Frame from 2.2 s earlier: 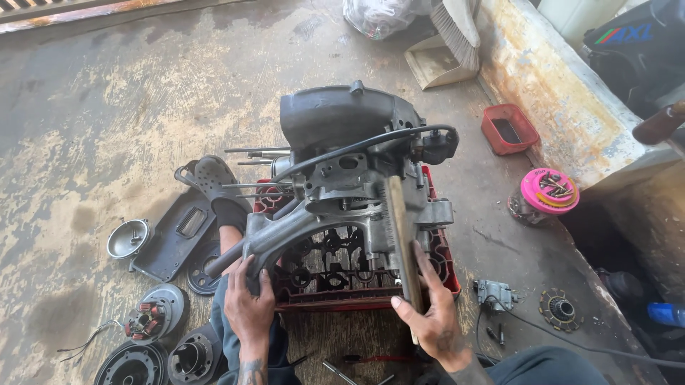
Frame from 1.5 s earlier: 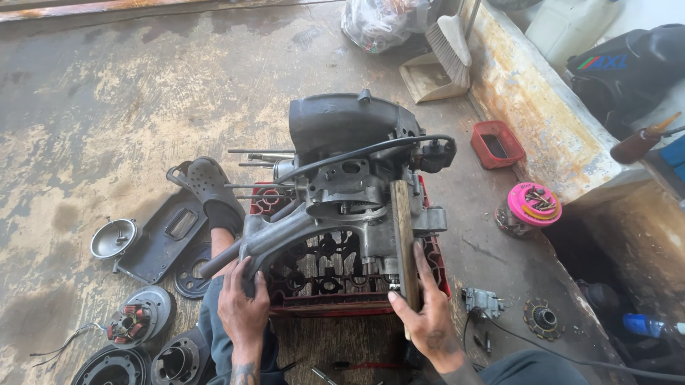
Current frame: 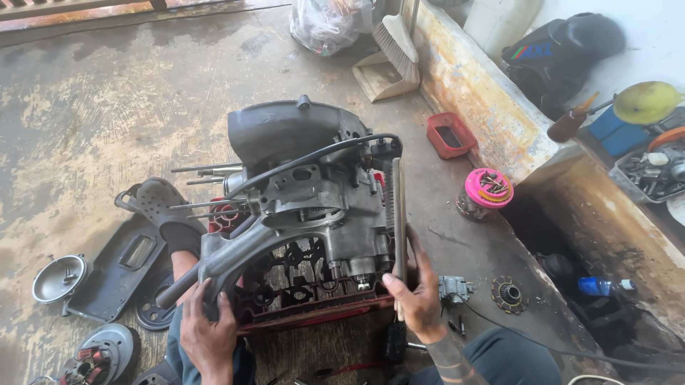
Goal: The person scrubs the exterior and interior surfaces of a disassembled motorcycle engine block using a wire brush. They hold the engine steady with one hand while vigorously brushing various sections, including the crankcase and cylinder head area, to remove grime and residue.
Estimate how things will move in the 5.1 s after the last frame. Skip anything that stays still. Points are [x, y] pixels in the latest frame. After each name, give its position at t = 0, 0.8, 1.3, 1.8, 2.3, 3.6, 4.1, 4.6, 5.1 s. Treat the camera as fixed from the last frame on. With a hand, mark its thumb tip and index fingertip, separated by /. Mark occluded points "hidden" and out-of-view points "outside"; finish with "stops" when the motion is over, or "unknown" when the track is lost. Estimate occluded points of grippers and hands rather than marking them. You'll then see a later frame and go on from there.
wooden-handled wire brush: [399, 230] [411, 206] [411, 205] [407, 221] [403, 227] [382, 242] [378, 243] [397, 243] [402, 244]
right hand: [390, 274]/[408, 226] [404, 242]/[421, 198] [403, 251]/[424, 200] [397, 253]/[413, 211] [391, 263]/[411, 221] [371, 275]/[389, 234] [369, 279]/[387, 234] [393, 273]/[408, 233] [398, 274]/[410, 234]

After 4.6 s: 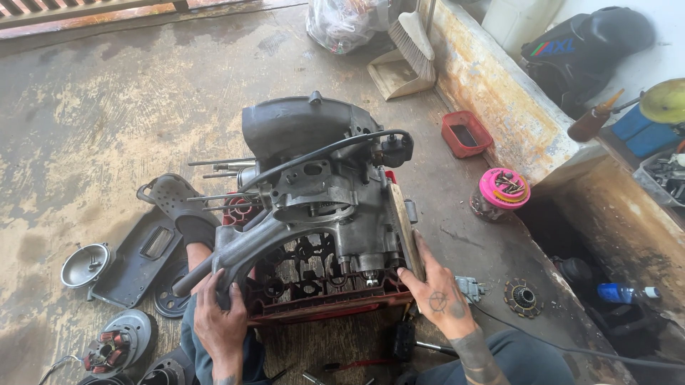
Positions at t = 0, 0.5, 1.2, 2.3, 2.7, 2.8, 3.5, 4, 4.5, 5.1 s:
wooden-handled wire brush: [406, 240] [410, 241] [405, 240] [396, 242] [394, 244] [391, 243] stops
left hand: [233, 286]/[221, 270] [233, 287]/[221, 270] [234, 286]/[223, 271] [235, 286]/[224, 271] [235, 286]/[224, 271] [235, 286]/[223, 270] [338, 227]/[330, 193] [359, 196]/[334, 164] [356, 198]/[339, 174] [318, 240]/[328, 218]
right hand: [401, 269]/[418, 230] [405, 270]/[419, 231] [400, 275]/[408, 231] [396, 284]/[401, 235] [396, 284]/[402, 235] [393, 284]/[400, 234] stops

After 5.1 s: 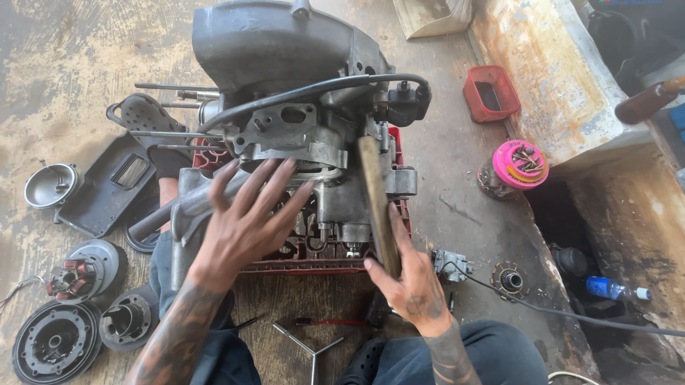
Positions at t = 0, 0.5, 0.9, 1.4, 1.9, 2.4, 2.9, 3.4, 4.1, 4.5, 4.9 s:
wooden-handled wire brush: [380, 212] [371, 215] [376, 208] [370, 211] [369, 216] [372, 215] [376, 212] [378, 210] [382, 222] [376, 235] [332, 289]
left hand: [295, 203]/[307, 180] [211, 226]/[177, 192] [208, 229]/[179, 196] [305, 217]/[297, 186] [338, 174]/[325, 144] [347, 199]/[352, 157] [329, 187]/[331, 158] [159, 271]/[157, 259] [183, 318]/[163, 286] [210, 303]/[171, 257] [207, 304]/[199, 239]
right hand: [368, 264]/[392, 206] [363, 267]/[391, 209] [361, 263]/[389, 205] [353, 263]/[387, 205] [356, 268]/[385, 206] [361, 267]/[388, 206] [362, 264]/[391, 204] [365, 259]/[392, 202] [369, 259]/[396, 209] [354, 285]/[389, 235] [343, 347]/[339, 274]

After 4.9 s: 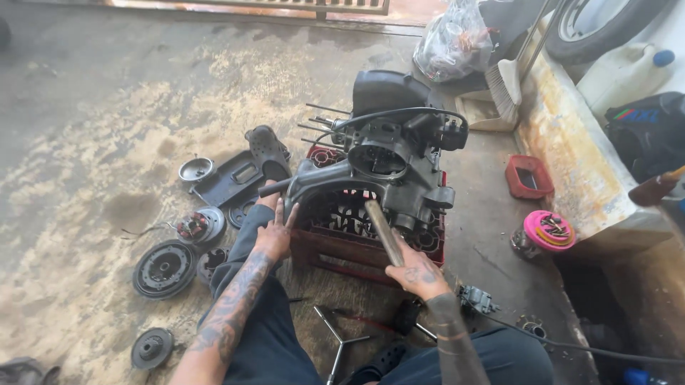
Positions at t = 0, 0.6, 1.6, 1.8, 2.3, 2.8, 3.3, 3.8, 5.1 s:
wooden-handled wire brush: [385, 235] [431, 218] [430, 215] [437, 218] [418, 233] [425, 236] [449, 227] [427, 238] [437, 227]
left hand: [284, 254]/[295, 205] [303, 259]/[292, 209] [290, 206]/[290, 188] [298, 207]/[290, 179] [305, 211]/[301, 174] [305, 212]/[300, 175] [313, 205]/[308, 174] stops
right hand: [385, 273]/[391, 231] [427, 250]/[441, 230] [433, 235]/[443, 217] [439, 239]/[447, 221] [427, 233]/[432, 232] [437, 233]/[444, 239] [453, 231]/[459, 239] [438, 235]/[444, 243] [442, 229]/[445, 236]

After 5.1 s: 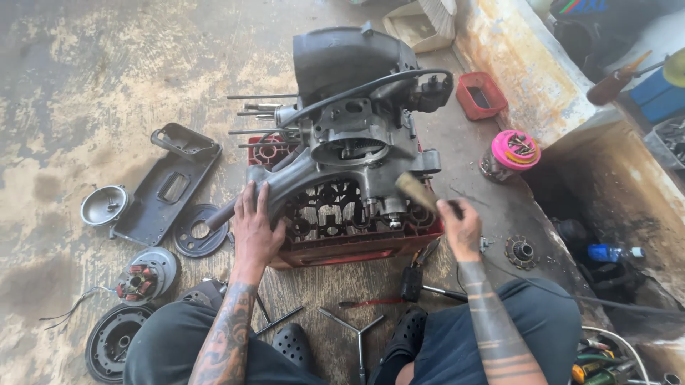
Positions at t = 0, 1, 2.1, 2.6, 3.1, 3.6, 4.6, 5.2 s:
wooden-handled wire brush: [427, 200] [440, 188] [423, 193] [425, 194] [393, 213] [406, 202] [409, 204] [414, 195]
right hand: [435, 203]/[438, 206] [446, 196]/[450, 200] [433, 194]/[442, 200] [432, 199]/[441, 202] [408, 205]/[420, 205] [419, 200]/[430, 202] [420, 203]/[432, 206] [428, 194]/[440, 201]

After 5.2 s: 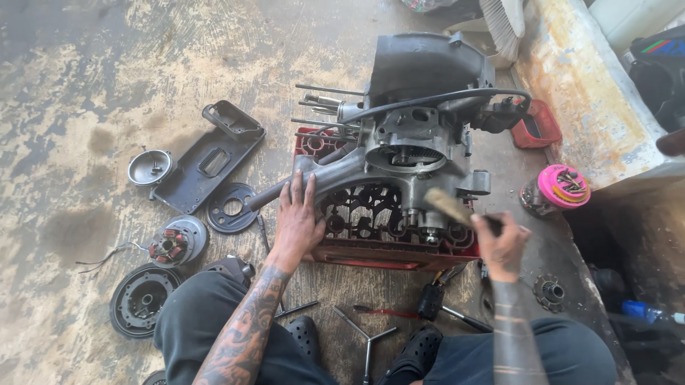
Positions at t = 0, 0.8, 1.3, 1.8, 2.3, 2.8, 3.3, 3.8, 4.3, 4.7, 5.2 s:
wooden-handled wire brush: [458, 212] [453, 214] [477, 211] [449, 227] [444, 224] [475, 212] [475, 214] [438, 230] [461, 217] [464, 215] [480, 214]
right hand: [473, 213]/[483, 222] [471, 217]/[480, 225] [484, 217]/[493, 225] [462, 225]/[472, 234] [460, 224]/[473, 229] [485, 216]/[497, 224] [483, 220]/[495, 226] [459, 225]/[470, 229] [480, 220]/[487, 225] [481, 219]/[489, 223] [491, 220]/[497, 226]

